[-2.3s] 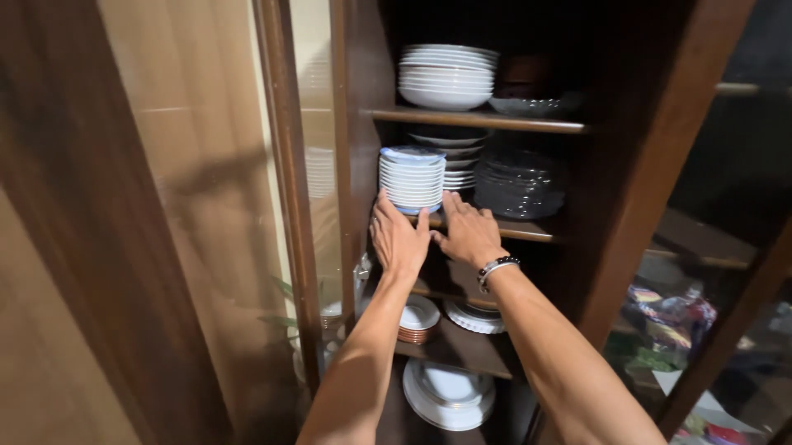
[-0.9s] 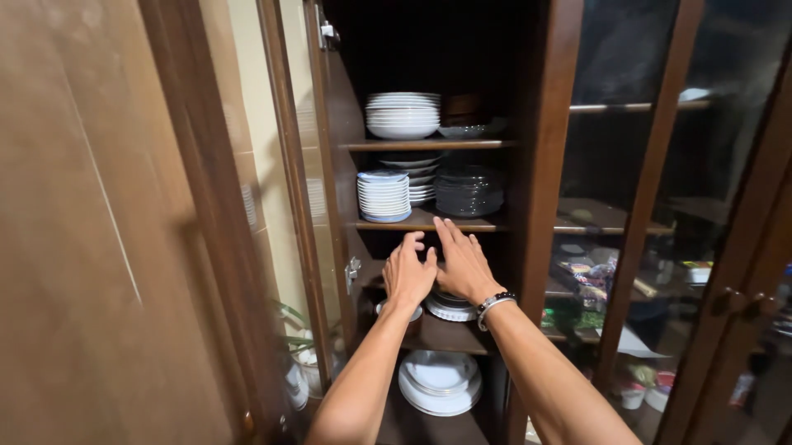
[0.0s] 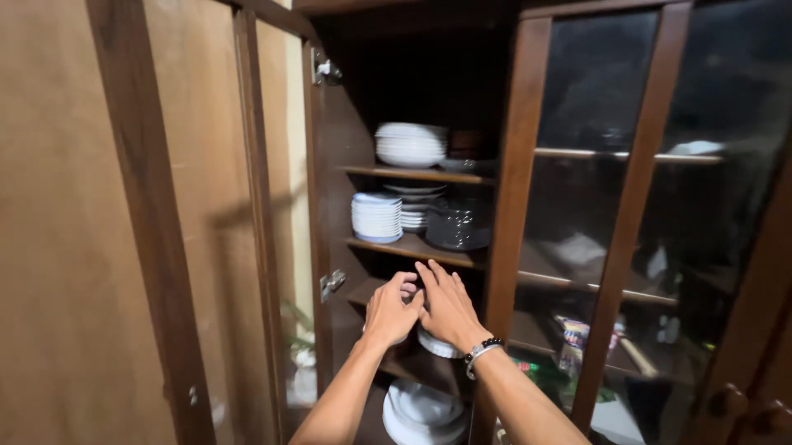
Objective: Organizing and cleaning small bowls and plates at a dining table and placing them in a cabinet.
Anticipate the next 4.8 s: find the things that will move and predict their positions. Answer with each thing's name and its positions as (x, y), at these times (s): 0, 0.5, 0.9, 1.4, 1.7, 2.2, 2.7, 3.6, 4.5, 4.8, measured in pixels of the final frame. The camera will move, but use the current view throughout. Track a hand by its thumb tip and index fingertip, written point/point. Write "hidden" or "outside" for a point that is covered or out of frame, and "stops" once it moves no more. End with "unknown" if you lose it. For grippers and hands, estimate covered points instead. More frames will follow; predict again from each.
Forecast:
left hand: (422, 293)/(414, 278) (378, 280)/(366, 272) (343, 303)/(332, 304) (328, 407)/(313, 429) outside outside unknown
right hand: (422, 307)/(421, 263) (376, 288)/(365, 263) (340, 308)/(334, 298) (319, 414)/(303, 419) outside outside unknown

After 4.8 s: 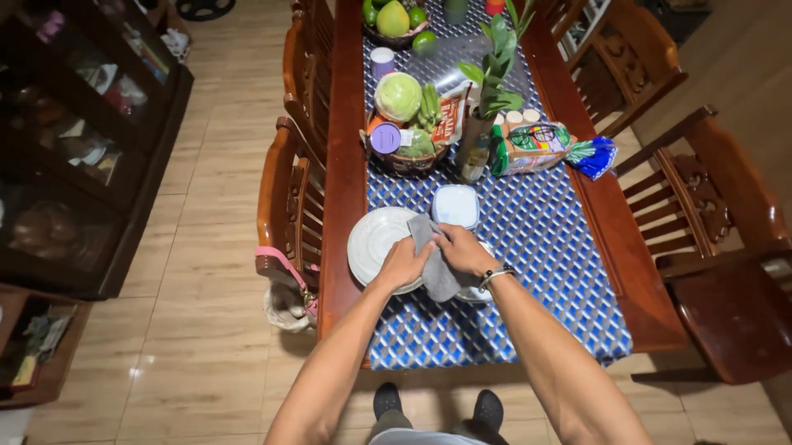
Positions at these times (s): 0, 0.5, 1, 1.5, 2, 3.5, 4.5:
gray cleaning cloth: (433, 257) (409, 255) (412, 255) (414, 255) (418, 257) (415, 263) (414, 265)
left hand: (433, 247)/(429, 242) (402, 252)/(397, 249) (363, 246)/(342, 230) (362, 250)/(343, 232) (360, 246)/(343, 232) (359, 249)/(348, 230) (356, 251)/(347, 229)
right hand: (433, 236)/(434, 238) (411, 251)/(415, 244) (409, 244)/(431, 228) (414, 243)/(432, 238) (423, 244)/(432, 241) (419, 248)/(436, 244) (417, 249)/(423, 246)

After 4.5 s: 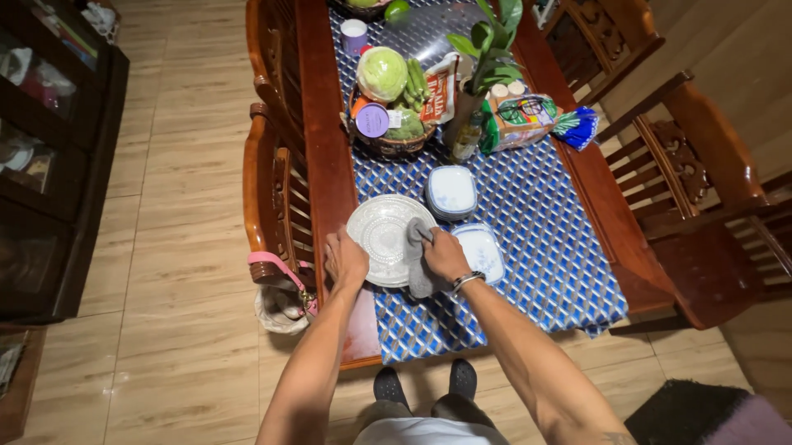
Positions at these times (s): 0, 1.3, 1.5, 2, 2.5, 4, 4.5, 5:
gray cleaning cloth: (421, 257) (566, 236) (540, 226) (585, 175) (631, 216) (557, 241) (578, 239) (614, 211)
small square blue-and-white plate: (476, 253) (511, 248) (531, 232) (571, 222) (608, 188) (636, 256) stops
small square blue-and-white plate: hidden hidden (462, 256) (462, 256) (462, 256) (462, 256) (470, 247) (532, 243)
left hand: (359, 250)/(345, 227) (514, 249)/(497, 239) (516, 242)/(510, 231) (553, 212)/(553, 208) (575, 193)/(558, 195) (509, 251)/(487, 249) (499, 242)/(482, 243) (563, 216)/(566, 214)
right hand: (424, 240)/(429, 236) (581, 217)/(571, 219) (558, 257)/(544, 244) (600, 202)/(595, 184) (640, 179)/(615, 177) (571, 212)/(559, 213) (587, 206)/(573, 205) (600, 223)/(595, 211)

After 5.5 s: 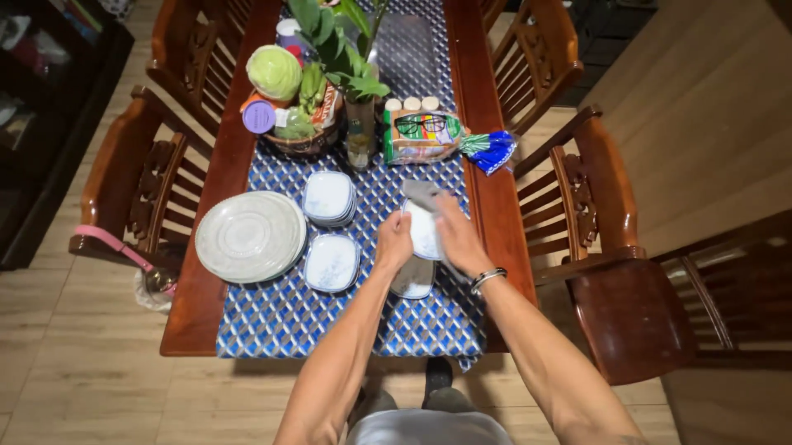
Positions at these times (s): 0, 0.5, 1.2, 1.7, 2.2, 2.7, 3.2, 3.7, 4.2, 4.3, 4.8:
gray cleaning cloth: (423, 197) (457, 237) (456, 239) (441, 237) (430, 221) (440, 240) (446, 238) (450, 250) (457, 231) (432, 233) (427, 230)
small square blue-and-white plate: (424, 231) (435, 232) (428, 227) (420, 266) (429, 279) (421, 242) (427, 221) (429, 231) (423, 256) (426, 269) (427, 270)
left hand: (407, 214)/(411, 220) (416, 216)/(416, 215) (408, 223)/(409, 226) (401, 251)/(403, 251) (413, 252)/(416, 258) (405, 240)/(410, 246) (410, 232)/(414, 245) (414, 241)/(413, 241) (403, 250)/(403, 248) (413, 253)/(418, 251) (410, 254)/(413, 254)
right hand: (439, 221)/(436, 199) (453, 211)/(447, 206) (455, 222)/(454, 225) (431, 263)/(435, 254) (425, 250)/(423, 230) (444, 235)/(447, 231) (433, 240)/(433, 240) (452, 235)/(453, 233) (453, 237)/(452, 236) (430, 253)/(424, 242) (436, 260)/(432, 236)

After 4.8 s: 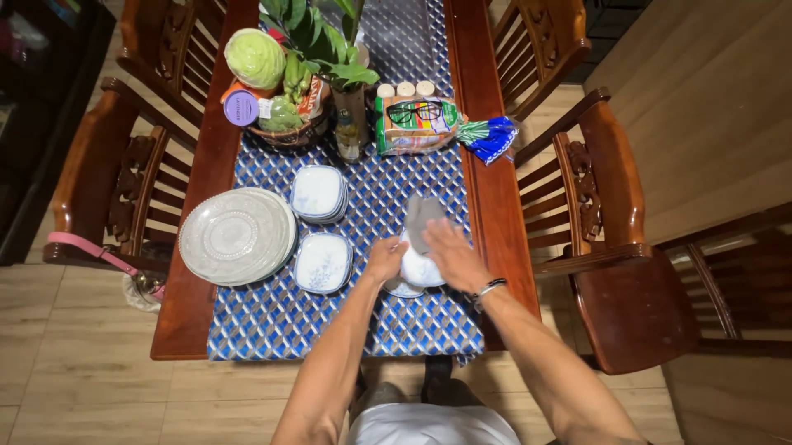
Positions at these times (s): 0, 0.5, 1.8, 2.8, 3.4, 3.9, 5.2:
gray cleaning cloth: (423, 220) (436, 252) (360, 250) (410, 246) (445, 210) (456, 244) (461, 240)
small square blue-and-white plate: (423, 260) (409, 263) (395, 269) stops
small square blue-and-white plate: (322, 262) (322, 262) (314, 257) (402, 209) (430, 199) (441, 256) (437, 244)
left hand: (406, 244)/(409, 243) (392, 250)/(386, 249) (304, 260)/(296, 263) (372, 202)/(382, 202) (406, 208)/(405, 208) (430, 223)/(433, 224) (422, 239)/(424, 230)
right hand: (432, 251)/(428, 227) (457, 244)/(453, 243) (369, 234)/(367, 236) (400, 256)/(393, 223) (451, 216)/(450, 197) (444, 224)/(436, 219) (467, 221)/(460, 224)

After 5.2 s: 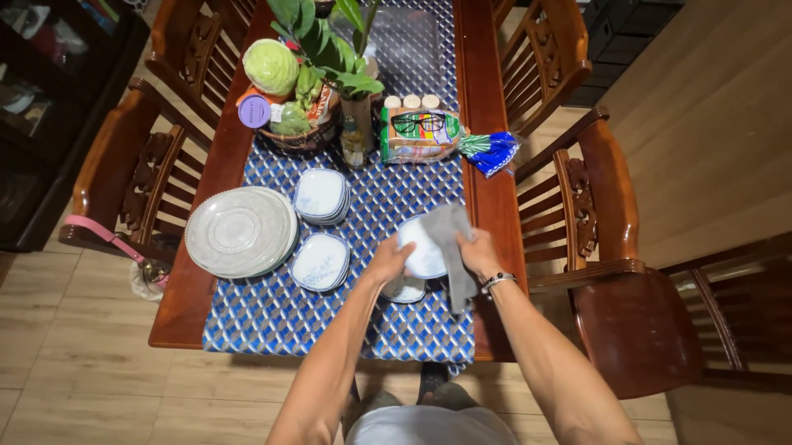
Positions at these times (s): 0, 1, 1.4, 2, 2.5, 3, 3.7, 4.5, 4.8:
gray cleaning cloth: (453, 247) (389, 262) (349, 265) (319, 263) (388, 223) (388, 189) (418, 240) (419, 249) (435, 278)
small square blue-and-white plate: (426, 246) (367, 270) stops
small square blue-and-white plate: (321, 261) (321, 261) (328, 256) (354, 236) (374, 232) (388, 232) (405, 203) (410, 214) (401, 242)
left hand: (414, 244)/(417, 235) (364, 248)/(356, 238) (302, 257)/(293, 247) (312, 224)/(326, 225) (338, 217)/(352, 221) (367, 211)/(376, 214) (388, 222)/(387, 215) (397, 236)/(399, 232) (374, 238)/(369, 243)
right hand: (460, 228)/(453, 232) (392, 239)/(392, 231) (358, 248)/(350, 240) (314, 258)/(312, 241) (378, 249)/(377, 223) (388, 223)/(379, 196) (427, 197)/(425, 190) (426, 212)/(432, 207) (416, 223)/(414, 220)

